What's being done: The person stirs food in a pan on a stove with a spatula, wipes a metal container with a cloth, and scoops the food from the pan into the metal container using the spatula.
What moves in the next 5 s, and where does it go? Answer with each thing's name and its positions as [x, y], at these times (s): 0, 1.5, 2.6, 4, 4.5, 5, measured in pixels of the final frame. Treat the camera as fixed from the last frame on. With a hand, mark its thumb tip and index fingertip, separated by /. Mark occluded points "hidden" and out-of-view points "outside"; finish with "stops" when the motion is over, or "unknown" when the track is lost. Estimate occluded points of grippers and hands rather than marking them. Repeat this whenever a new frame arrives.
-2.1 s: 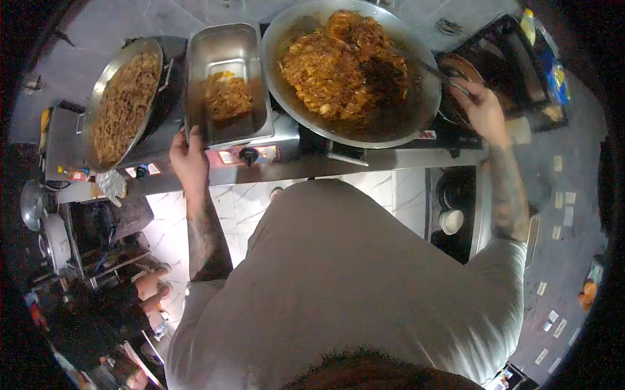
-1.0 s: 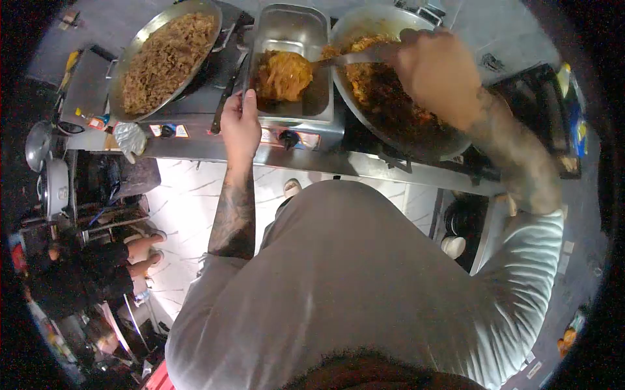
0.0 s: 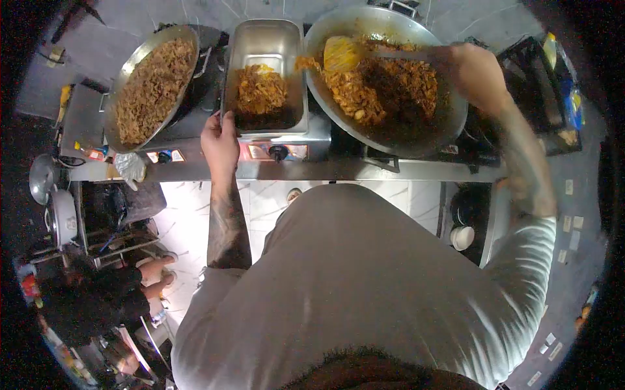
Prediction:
long-handled metal spatula: [391, 54] [411, 82] [431, 77] [310, 32] [348, 19] [482, 75]
right hand: [447, 65]/[444, 57] [450, 99]/[456, 94] [470, 107]/[477, 105] [369, 13]/[375, 9] [418, 21]/[430, 18] [520, 90]/[529, 89]

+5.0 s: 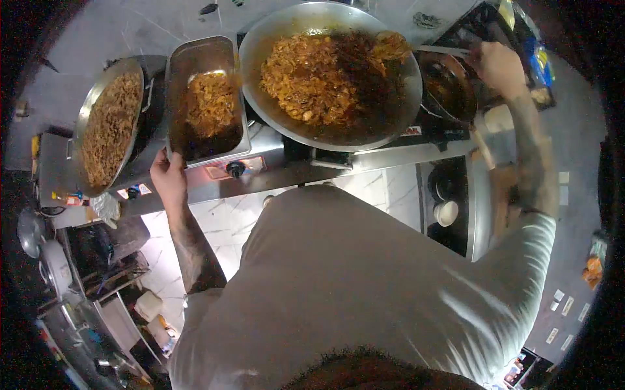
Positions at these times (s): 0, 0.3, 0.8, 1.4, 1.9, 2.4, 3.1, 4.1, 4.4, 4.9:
long-handled metal spatula: [430, 49] [393, 45] [341, 67] [355, 65] [379, 52] [360, 65] [224, 84] [385, 96] [352, 88] [365, 94]
right hand: [475, 57]/[485, 54] [448, 47]/[450, 39] [382, 72]/[383, 64] [401, 76]/[405, 69] [435, 67]/[436, 61] [427, 77]/[426, 70] [284, 61]/[267, 48] [433, 99]/[436, 91] [395, 98]/[397, 91] [408, 111]/[415, 107]

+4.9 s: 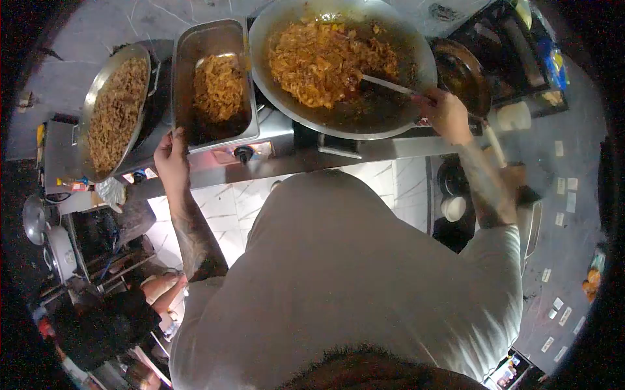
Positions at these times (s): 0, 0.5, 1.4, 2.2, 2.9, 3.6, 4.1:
long-handled metal spatula: [379, 82] [399, 47] [319, 25] [316, 11] [383, 51] [375, 45] [384, 70]
right hand: [422, 102]/[429, 99] [455, 75]/[461, 74] [414, 29]/[422, 28] [411, 9]/[416, 8] [427, 59]/[430, 52] [424, 64]/[430, 59] [435, 85]/[436, 80]

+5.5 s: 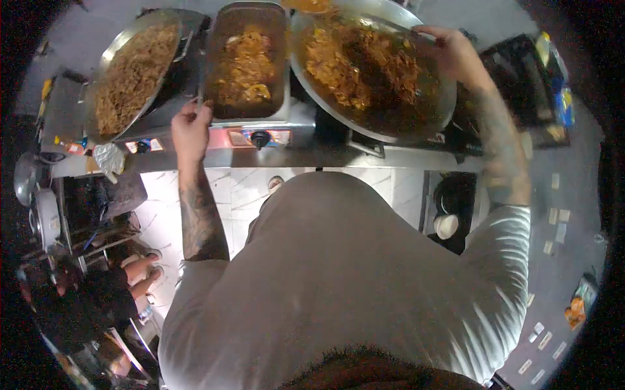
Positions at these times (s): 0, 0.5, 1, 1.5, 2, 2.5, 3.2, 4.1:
long-handled metal spatula: [363, 17] [439, 117] [390, 86] [413, 78] [412, 77] [407, 79] [288, 63] [385, 21]
right hand: [425, 44]/[417, 33] [487, 129]/[485, 123] [438, 111]/[434, 103] [459, 121]/[459, 109] [465, 118]/[464, 108] [459, 116]/[460, 105] [351, 53]/[348, 43] [455, 65]/[452, 50]

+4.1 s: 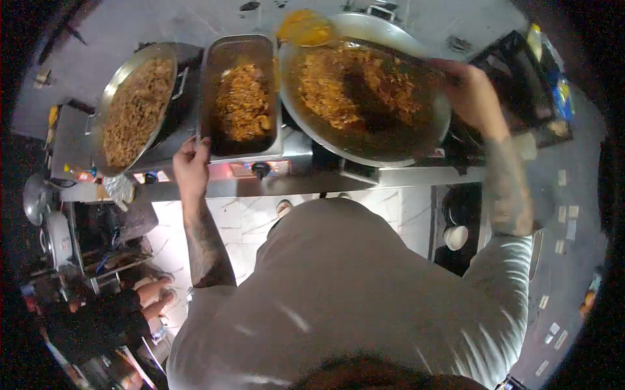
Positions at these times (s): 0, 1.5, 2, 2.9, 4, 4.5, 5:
long-handled metal spatula: [366, 45] [394, 82] [392, 105] [257, 48] [384, 68] [382, 72] [399, 84]
right hand: [440, 82]/[437, 66] [436, 110]/[437, 100] [442, 126]/[441, 117] [305, 34]/[298, 21] [434, 80]/[431, 72] [425, 92]/[424, 84] [451, 108]/[448, 100]

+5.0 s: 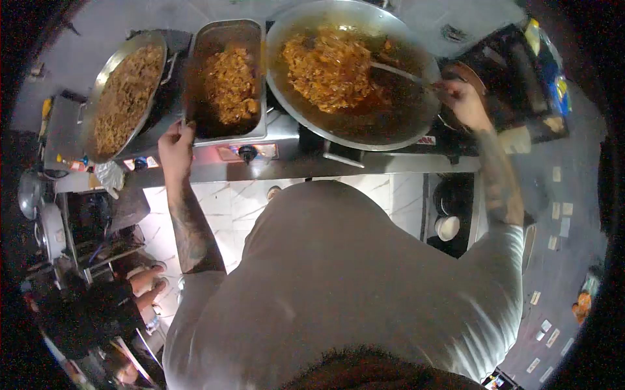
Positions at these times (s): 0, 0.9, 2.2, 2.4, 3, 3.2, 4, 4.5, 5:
long-handled metal spatula: [389, 68] [260, 78] [361, 72] [359, 74] [357, 71] [355, 68] [395, 61] [386, 63] [261, 56]
right hand: [442, 93]/[439, 86] [343, 43]/[336, 31] [416, 93]/[413, 81] [405, 95]/[406, 87] [391, 86]/[400, 84] [395, 86]/[405, 84] [449, 95]/[451, 96] [443, 92]/[442, 90] [338, 35]/[341, 25]

